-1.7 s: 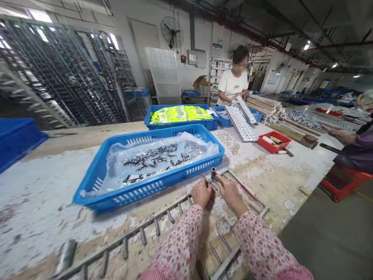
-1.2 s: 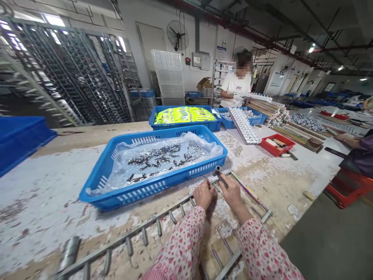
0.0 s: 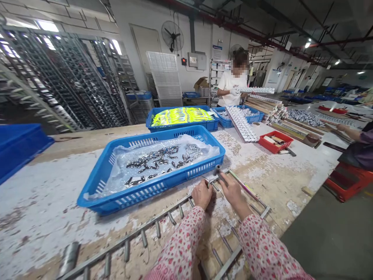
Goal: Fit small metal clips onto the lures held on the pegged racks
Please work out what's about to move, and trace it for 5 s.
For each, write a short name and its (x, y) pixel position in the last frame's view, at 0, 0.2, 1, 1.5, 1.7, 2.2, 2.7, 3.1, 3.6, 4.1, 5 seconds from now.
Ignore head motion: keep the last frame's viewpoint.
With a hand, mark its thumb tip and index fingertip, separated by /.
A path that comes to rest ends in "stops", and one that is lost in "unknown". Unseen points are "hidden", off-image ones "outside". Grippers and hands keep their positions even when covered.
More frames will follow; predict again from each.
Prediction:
small T-shaped metal hammer: (221, 175) (227, 172) (243, 178) (234, 171) (224, 174) (222, 171) (221, 174) (220, 172) (221, 172) (227, 169) (224, 169)
long pegged metal rack: (171, 219) (171, 219) (170, 216) (180, 207) stops
left hand: (209, 186)/(207, 186) (208, 185)/(207, 184) (216, 188)/(220, 190) (217, 180)/(216, 182) stops
right hand: (222, 180)/(219, 171) (228, 178)/(226, 169) (244, 185)/(244, 177) (235, 177)/(234, 168) (227, 178)/(223, 170) (225, 177)/(221, 169) (225, 178)/(221, 170) (224, 178)/(221, 170) (225, 177)/(222, 170) (228, 175)/(225, 167) (225, 175)/(222, 166)

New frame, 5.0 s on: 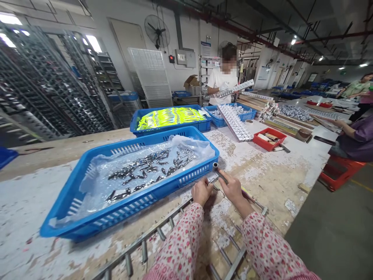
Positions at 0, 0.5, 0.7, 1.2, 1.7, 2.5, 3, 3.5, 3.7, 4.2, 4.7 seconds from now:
small T-shaped metal hammer: (219, 173) (216, 176) (212, 178) (226, 169) (224, 170) (220, 172) (222, 170) (218, 174) (224, 169) (222, 169) (220, 172)
long pegged metal rack: (171, 221) (171, 221) (171, 221) (171, 221) (168, 218) (179, 211) stops
left hand: (209, 185)/(208, 186) (209, 184)/(208, 186) (210, 184)/(208, 186) (210, 185)/(209, 186) (217, 187)/(219, 188) (216, 179)/(214, 180) stops

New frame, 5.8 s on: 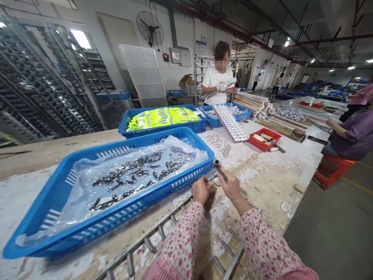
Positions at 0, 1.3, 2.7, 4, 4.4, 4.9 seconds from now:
small T-shaped metal hammer: (220, 170) (215, 174) (232, 170) (218, 170) (214, 172) (220, 167)
long pegged metal rack: (171, 219) (171, 219) (177, 207) (170, 218) stops
right hand: (220, 177)/(217, 168) (220, 177)/(217, 169) (232, 173)/(232, 167) (220, 176)/(217, 168) (218, 177)/(215, 169) (221, 173)/(220, 165)

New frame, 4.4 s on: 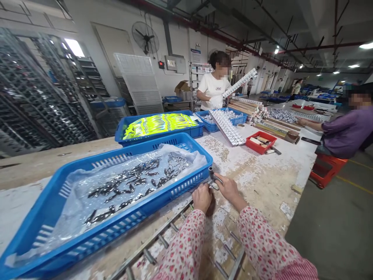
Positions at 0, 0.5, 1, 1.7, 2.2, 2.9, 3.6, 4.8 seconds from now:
small T-shaped metal hammer: (214, 176) (220, 170) (212, 179) (214, 182) (240, 179) (241, 179) (215, 175) (213, 175)
long pegged metal rack: (172, 226) (172, 226) (172, 226) (172, 226) (163, 227) (171, 221) stops
left hand: (209, 188)/(208, 189) (209, 186)/(207, 188) (208, 186)/(207, 187) (208, 185)/(206, 187) (207, 191)/(213, 186) (212, 179)/(211, 177) (208, 184)/(208, 183) (207, 184)/(209, 184)
right hand: (218, 180)/(215, 173) (221, 177)/(220, 168) (218, 183)/(214, 175) (219, 185)/(216, 177) (241, 185)/(240, 177) (241, 185)/(242, 177) (218, 179)/(215, 172) (217, 179)/(214, 171)

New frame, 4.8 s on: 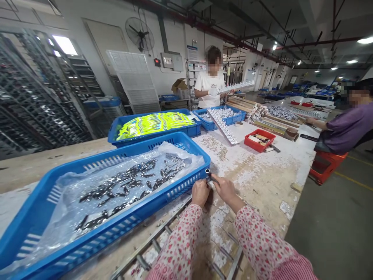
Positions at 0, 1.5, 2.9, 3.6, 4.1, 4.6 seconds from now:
small T-shaped metal hammer: (210, 177) (214, 172) (209, 177) (222, 171) (250, 182) (245, 184)
left hand: (205, 186)/(207, 186) (205, 185)/(206, 185) (205, 185)/(205, 185) (204, 185)/(206, 182) (209, 189)/(214, 189) (212, 186)/(214, 184)
right hand: (215, 180)/(212, 173) (216, 178)/(213, 170) (214, 181)/(211, 173) (224, 177)/(222, 169) (252, 188)/(251, 180) (247, 191)/(246, 182)

